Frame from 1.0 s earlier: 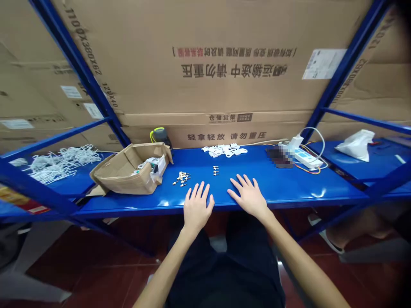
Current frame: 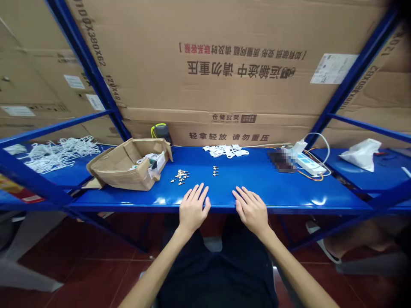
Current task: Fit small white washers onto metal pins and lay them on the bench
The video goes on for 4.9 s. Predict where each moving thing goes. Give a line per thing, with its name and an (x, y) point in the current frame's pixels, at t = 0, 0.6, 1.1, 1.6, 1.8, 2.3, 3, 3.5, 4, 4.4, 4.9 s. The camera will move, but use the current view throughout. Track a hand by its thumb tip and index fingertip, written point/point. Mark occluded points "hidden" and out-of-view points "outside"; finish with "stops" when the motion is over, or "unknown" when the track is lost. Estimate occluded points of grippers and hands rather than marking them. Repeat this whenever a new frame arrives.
small metal pin: (216, 175) (216, 175) (216, 175) (215, 178) (215, 184) (214, 190) (213, 195) (209, 186) (208, 187) hidden hidden
small metal pin: (216, 172) (216, 172) (216, 172) (216, 172) (216, 172) (216, 172) (216, 172) (216, 172) (215, 175) (213, 190) (216, 194)
small white washer: (215, 175) (215, 175) (215, 175) (213, 178) (215, 184) (214, 190) hidden hidden (249, 166) stops
left hand: (207, 198)/(210, 187) (207, 198)/(209, 187) (208, 198)/(210, 186) (207, 193)/(209, 188) (210, 186)/(210, 181) (212, 191)/(214, 191) (214, 194)/(213, 197) (205, 186)/(206, 186) (206, 187)/(208, 186) (212, 190)/(213, 190) (214, 195)/(214, 195)
right hand: (238, 201)/(232, 191) (239, 202)/(233, 192) (228, 193)/(226, 187) (217, 177)/(216, 175) (218, 182)/(218, 182) (216, 190)/(217, 191) (213, 196)/(215, 196) (234, 179)/(232, 173) (216, 175)/(215, 175) (215, 191)/(213, 193) (221, 195)/(219, 194)

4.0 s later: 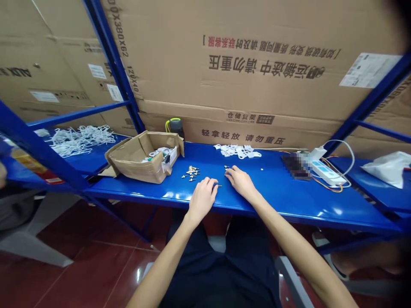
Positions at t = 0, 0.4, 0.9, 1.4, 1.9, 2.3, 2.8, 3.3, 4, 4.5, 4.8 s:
small metal pin: (226, 175) (224, 189) (227, 194) (220, 185) (223, 185) (216, 165) (214, 166) (214, 166) (214, 166) (214, 166) hidden
small metal pin: (227, 169) (227, 169) (227, 169) (227, 169) (231, 176) (233, 185) (233, 185) (230, 192) (230, 192) (221, 183) (217, 170)
left hand: (217, 185)/(218, 184) (223, 189)/(224, 189) (224, 195)/(224, 195) (216, 186)/(217, 186) (221, 184)/(224, 185) (213, 166)/(216, 168) (216, 177)/(221, 175) (227, 191)/(230, 192) (231, 192)/(231, 193) (219, 182)/(219, 182) (214, 171)/(214, 171)
right hand: (227, 174)/(226, 174) (226, 191)/(223, 192) (231, 195)/(230, 194) (249, 175)/(249, 166) (233, 174)/(232, 175) (235, 184)/(234, 185) (232, 186)/(231, 183) (230, 193)/(228, 196) (232, 192)/(230, 194) (250, 181)/(245, 180) (246, 171)/(242, 165)

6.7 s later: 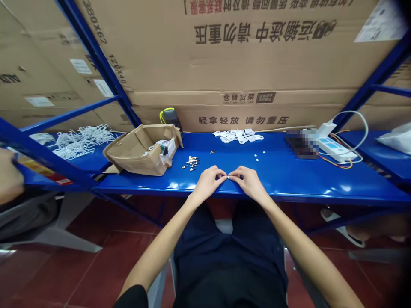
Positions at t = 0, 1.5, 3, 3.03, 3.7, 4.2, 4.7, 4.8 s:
small metal pin: hidden hidden hidden hidden (219, 169) (226, 173) (216, 161) (214, 158)
left hand: (227, 177)/(228, 177) (227, 176)/(227, 177) (192, 157)/(194, 158) (192, 158)/(194, 159) (218, 170)/(217, 170) (225, 173)/(225, 173) (213, 161)/(212, 162) (211, 158)/(210, 158)
right hand: (229, 176)/(227, 178) (229, 177)/(230, 178) (245, 159)/(241, 157) (244, 160)/(239, 159) (221, 171)/(218, 168) (226, 174)/(225, 174) (245, 159)/(243, 160) (250, 155)/(248, 156)

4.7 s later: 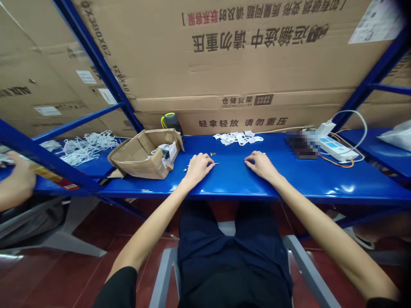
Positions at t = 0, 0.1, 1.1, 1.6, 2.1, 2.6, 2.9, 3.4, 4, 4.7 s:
small metal pin: hidden hidden (211, 175) (223, 175) (215, 159) (212, 157) (212, 157) hidden hidden hidden
small metal pin: hidden hidden hidden hidden hidden hidden hidden (221, 174) (226, 174) (215, 162)
left hand: (214, 163)/(213, 165) (212, 160)/(211, 161) (210, 174)/(210, 175) (223, 175)/(223, 176) (214, 159)/(213, 160) (201, 159)/(202, 159) (194, 169)/(195, 170) (219, 176)/(222, 174) (226, 175)/(226, 176) (211, 162)/(212, 164)
right hand: (246, 161)/(244, 162) (250, 157)/(248, 157) (213, 178)/(210, 173) (224, 176)/(222, 178) (254, 156)/(254, 160) (252, 156)/(249, 155) (234, 165)/(231, 164) (222, 174)/(222, 175) (227, 175)/(227, 175) (250, 157)/(249, 158)

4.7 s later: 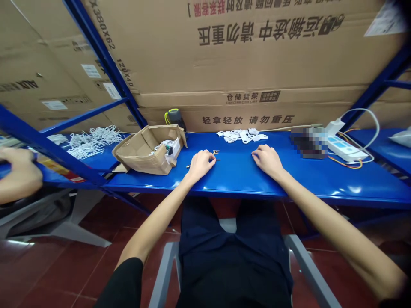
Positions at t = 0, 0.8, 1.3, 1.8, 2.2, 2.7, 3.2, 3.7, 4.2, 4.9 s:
small metal pin: hidden hidden (232, 171) (233, 171) (235, 171) (217, 163) (215, 158) stops
small metal pin: hidden hidden hidden hidden hidden hidden hidden (200, 160) (223, 172) (209, 159)
left hand: (214, 159)/(215, 161) (197, 164)/(198, 165) (230, 171)/(232, 172) (233, 172)/(233, 173) (235, 173)/(235, 173) (214, 164)/(215, 165) (206, 155)/(208, 154) (197, 163)/(198, 160) (223, 173)/(224, 174) (205, 160)/(206, 162)
right hand: (254, 155)/(252, 156) (246, 160)/(242, 160) (233, 173)/(229, 171) (236, 170)/(233, 172) (237, 172)/(234, 173) (252, 159)/(250, 161) (259, 153)/(254, 151) (232, 164)/(227, 163) (225, 174)/(224, 175) (252, 161)/(252, 162)

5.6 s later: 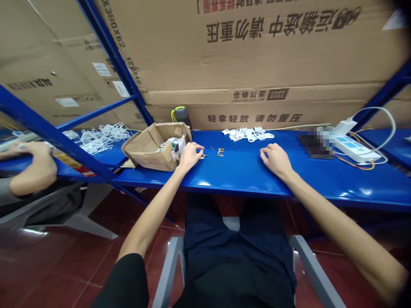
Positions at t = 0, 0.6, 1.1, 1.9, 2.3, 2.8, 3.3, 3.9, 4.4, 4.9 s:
small metal pin: hidden (220, 163) (230, 169) (212, 149) (212, 149) (212, 149) (212, 149) hidden hidden hidden
small metal pin: hidden hidden hidden hidden hidden (226, 166) (232, 171) (212, 158) (211, 149) hidden
left hand: (202, 150)/(204, 150) (220, 163)/(219, 165) (227, 169)/(227, 171) (210, 149)/(209, 151) (207, 152)/(207, 152) (224, 165)/(224, 167) (231, 170)/(231, 172) (209, 158)/(210, 160) (209, 149)/(209, 151) (207, 148)/(206, 150)
right hand: (261, 151)/(259, 154) (234, 167)/(230, 162) (234, 171)/(234, 172) (264, 151)/(263, 151) (262, 152)/(259, 151) (239, 169)/(234, 164) (233, 172)/(233, 174) (259, 158)/(260, 158) (266, 151)/(266, 150) (265, 153)/(262, 149)

